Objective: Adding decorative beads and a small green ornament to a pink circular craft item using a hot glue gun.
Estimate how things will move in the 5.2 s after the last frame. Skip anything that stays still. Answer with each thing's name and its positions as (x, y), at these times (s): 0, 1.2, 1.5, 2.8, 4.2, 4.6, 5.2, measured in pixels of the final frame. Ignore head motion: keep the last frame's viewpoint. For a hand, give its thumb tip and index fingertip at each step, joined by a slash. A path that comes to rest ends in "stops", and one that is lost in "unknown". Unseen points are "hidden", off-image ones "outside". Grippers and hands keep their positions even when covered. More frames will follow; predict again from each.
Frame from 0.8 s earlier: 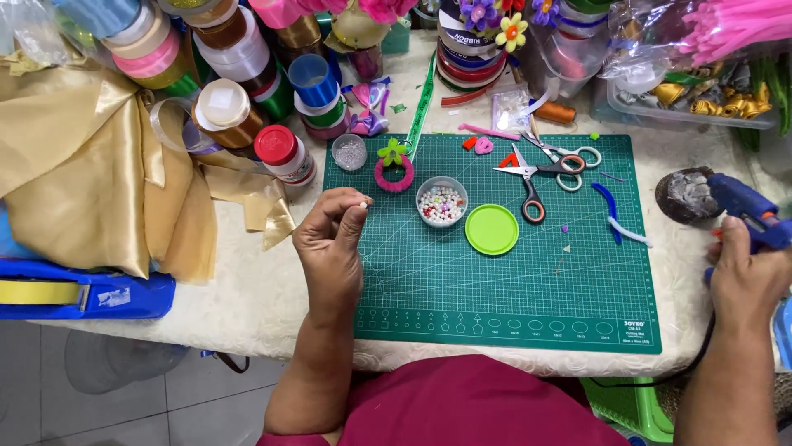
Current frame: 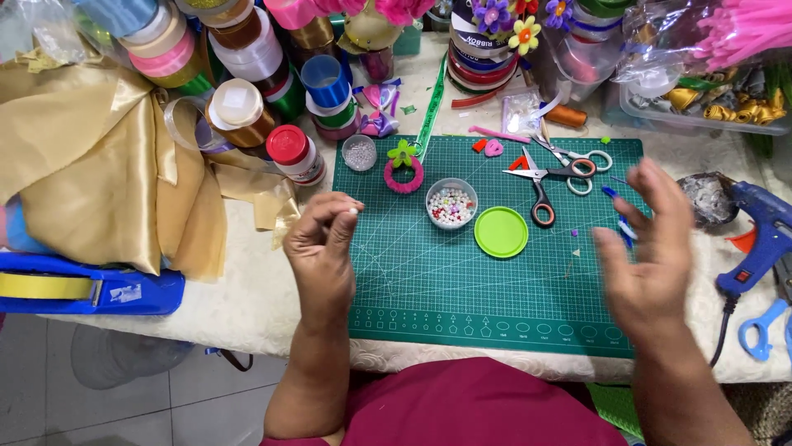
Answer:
pink pipe-cleaner ring with green flower: (402, 168) (401, 168) (404, 151) (570, 82) (554, 86) (550, 88) (571, 87)
small white bead: (354, 211) (380, 174) (383, 166) hidden hidden hidden hidden
left hand: (351, 210)/(353, 209) (377, 176)/(381, 174) (379, 169)/(383, 165) (499, 103)/(496, 75) (490, 106)/(491, 76) (491, 106)/(493, 74) (489, 111)/(503, 56)
right hand: (595, 235)/(633, 178) (407, 164)/(415, 165) (419, 152)/(419, 140) (556, 127)/(582, 86) (547, 126)/(569, 90) (544, 128)/(567, 88) (578, 105)/(583, 74)

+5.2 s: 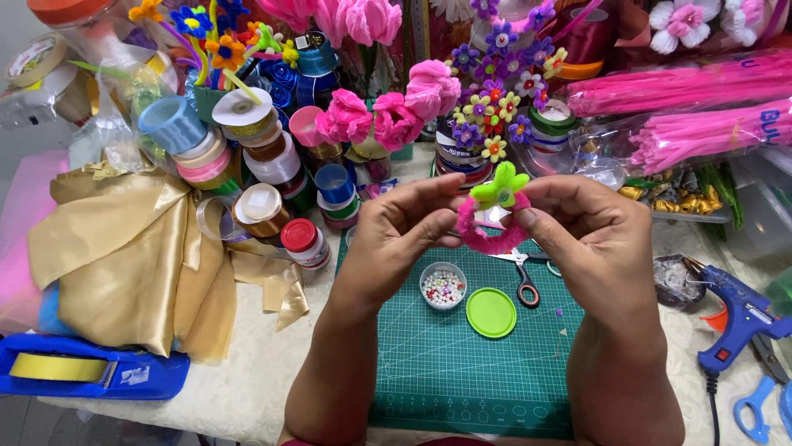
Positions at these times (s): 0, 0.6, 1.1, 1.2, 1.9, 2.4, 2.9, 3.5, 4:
pink pipe-cleaner ring with green flower: (495, 212) (498, 200) (500, 188) (502, 188) (505, 191) (503, 195) (492, 205) (479, 204) (479, 205)
left hand: (453, 219)/(462, 179) (476, 220)/(480, 180) (488, 223)/(487, 179) (491, 226)/(490, 179) (496, 231)/(493, 183) (489, 222)/(491, 180) (461, 210)/(477, 178) (455, 207)/(449, 159) (454, 207)/(448, 160)
right hand: (520, 214)/(520, 192) (517, 201)/(528, 198) (499, 212)/(507, 212) (501, 211)/(509, 212) (504, 211)/(513, 214) (507, 212)/(515, 212) (522, 202)/(520, 182) (503, 210)/(509, 188) (503, 211)/(508, 190)

